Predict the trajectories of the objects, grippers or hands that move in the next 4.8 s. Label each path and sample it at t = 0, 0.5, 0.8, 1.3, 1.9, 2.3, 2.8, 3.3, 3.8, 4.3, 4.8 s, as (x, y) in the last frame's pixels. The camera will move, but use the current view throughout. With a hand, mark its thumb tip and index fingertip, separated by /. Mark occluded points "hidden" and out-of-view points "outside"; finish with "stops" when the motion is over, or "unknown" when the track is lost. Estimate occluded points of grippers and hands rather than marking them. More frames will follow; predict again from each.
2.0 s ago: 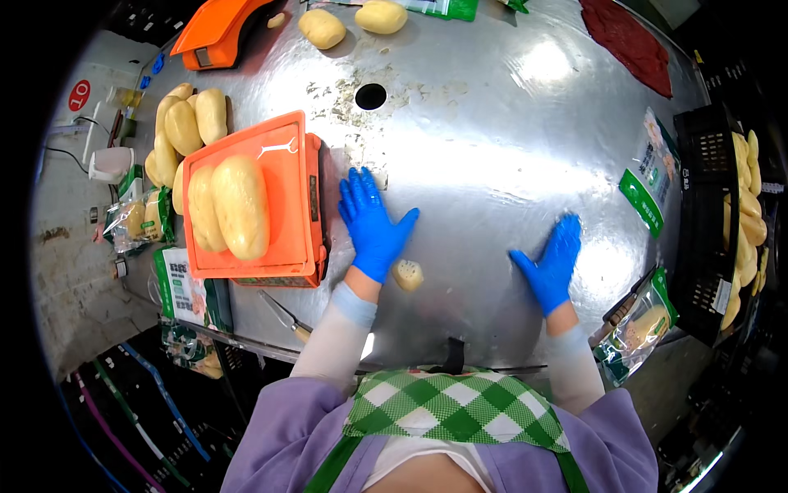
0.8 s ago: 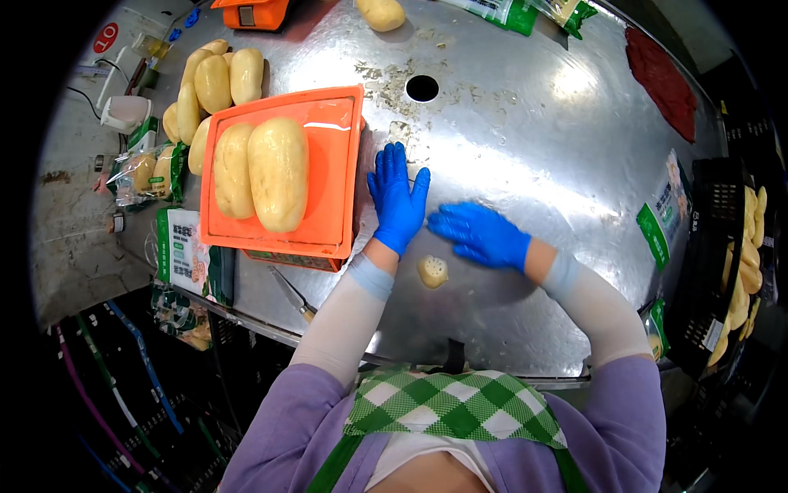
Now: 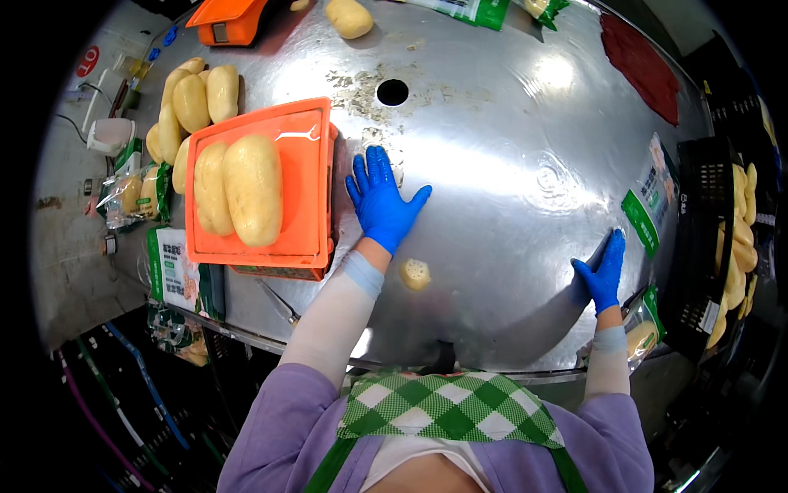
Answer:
left hand: (425, 190)/(377, 149) (429, 190)/(377, 149) (433, 188)/(379, 147) (428, 186)/(378, 148) (433, 188)/(379, 148) (434, 182)/(381, 142) (426, 184)/(377, 145) (409, 252)/(366, 209) (400, 277)/(363, 236) (394, 281)/(358, 241) (400, 279)/(367, 235)
right hand: (576, 261)/(615, 232) (446, 162)/(478, 115) (425, 117)/(440, 85) (590, 235)/(624, 212) (461, 140)/(488, 93) (417, 125)/(412, 95) (513, 297)/(560, 263) (424, 155)/(468, 118) (413, 251)/(395, 228) (375, 240)/(354, 211) (539, 223)/(566, 187)

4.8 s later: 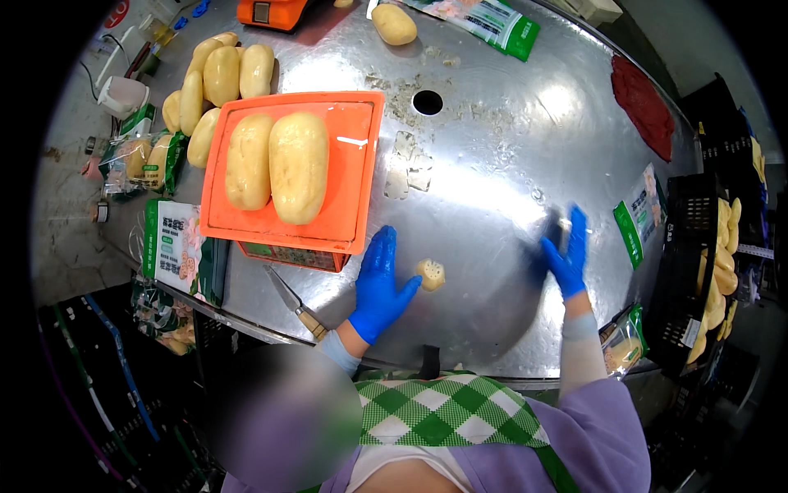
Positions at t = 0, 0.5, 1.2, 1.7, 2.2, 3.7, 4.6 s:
left hand: (416, 279)/(390, 232) (432, 272)/(408, 224) (424, 274)/(403, 228) unknown
right hand: (544, 239)/(570, 209) (526, 214)/(566, 188) (490, 135)/(501, 110) (569, 210)/(603, 197) (463, 129)/(485, 97) (461, 146)/(497, 111) (480, 290)/(530, 260)

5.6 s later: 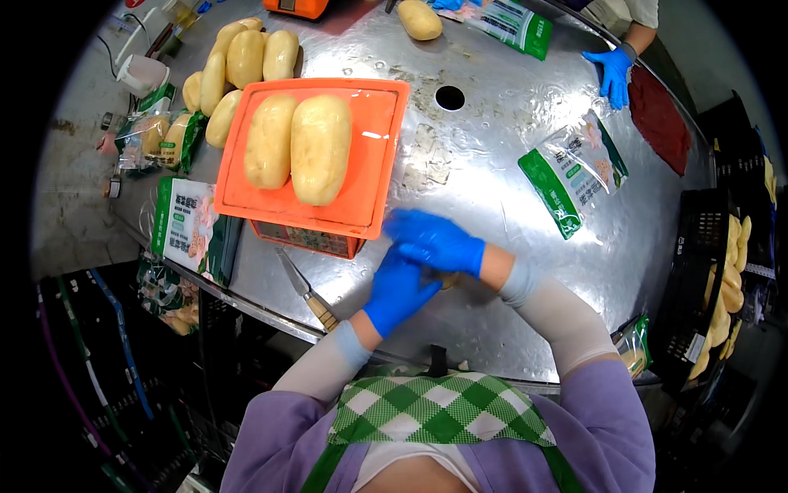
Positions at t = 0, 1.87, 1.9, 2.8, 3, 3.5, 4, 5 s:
empty green and clear printed plastic bag: (574, 170) (500, 262) (495, 257) (177, 262) (183, 216) (196, 232) stops
left hand: (434, 284)/(421, 240) (484, 280)/(486, 266) (483, 282)/(485, 267) (145, 292)/(123, 263) (149, 240)/(142, 226) (179, 260)/(167, 254) (266, 281)/(263, 265) (303, 269)/(304, 256)
right hand: (405, 242)/(390, 217) (524, 315)/(526, 291) (522, 314)/(528, 287) (559, 275)/(592, 259) (564, 278)/(596, 263) (554, 278)/(596, 260) (459, 135)/(492, 110) (612, 280)/(639, 276)

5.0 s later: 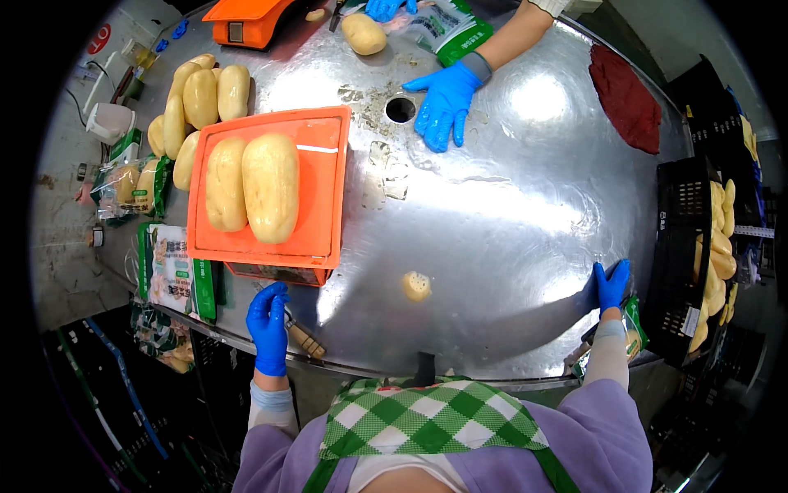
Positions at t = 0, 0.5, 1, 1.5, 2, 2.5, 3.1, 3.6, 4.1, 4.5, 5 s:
left hand: (279, 299)/(279, 286) (290, 299)/(289, 287) (305, 309)/(304, 296) (314, 305)/(315, 292) (313, 311)/(312, 297) (327, 315)/(328, 302) (343, 303)/(344, 290) (349, 311)/(351, 298) (354, 316)/(356, 303) (353, 316)/(355, 302) (346, 320)/(347, 307)
right hand: (595, 264)/(623, 256) (474, 175)/(505, 136) (446, 181)/(470, 144) (463, 273)/(511, 243) (392, 150)/(412, 123) (381, 196)/(373, 166) (536, 308)/(578, 296) (434, 163)/(485, 138) (440, 203)/(480, 169) (402, 165)/(430, 131) (376, 233)/(352, 213)

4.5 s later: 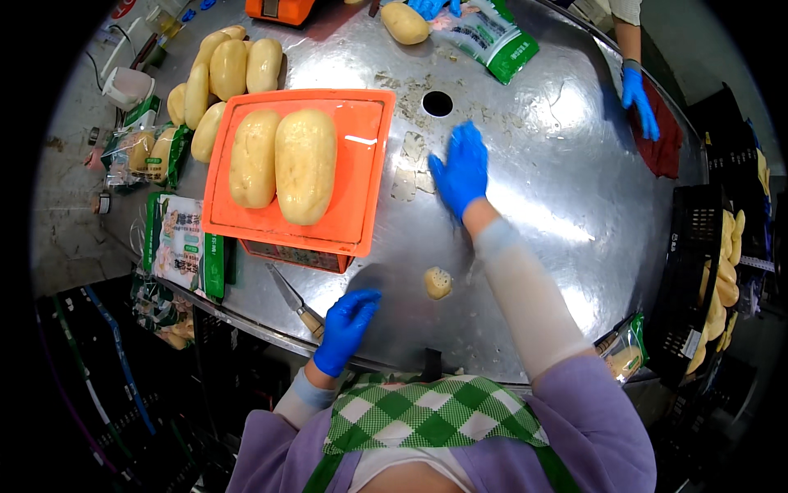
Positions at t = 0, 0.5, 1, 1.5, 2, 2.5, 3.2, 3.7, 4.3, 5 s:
right hand: (432, 160)/(463, 129) (401, 226)/(379, 203) (597, 255)/(620, 247) (507, 201)/(551, 177) (449, 137)/(489, 120) (458, 278)/(438, 253) (406, 180)/(393, 155) (437, 199)/(427, 163) (557, 234)/(593, 208) (446, 129)/(471, 97)

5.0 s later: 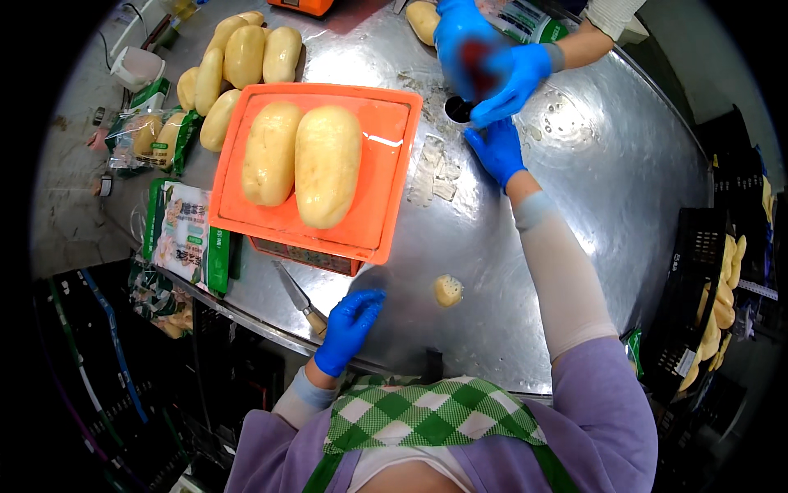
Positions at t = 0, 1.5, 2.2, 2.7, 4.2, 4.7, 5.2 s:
right hand: (466, 134)/(492, 105) (579, 295)/(612, 280) (467, 155)/(506, 130) (459, 278)/(445, 250) (540, 286)/(584, 272) (465, 121)/(495, 102) (498, 314)/(543, 287)

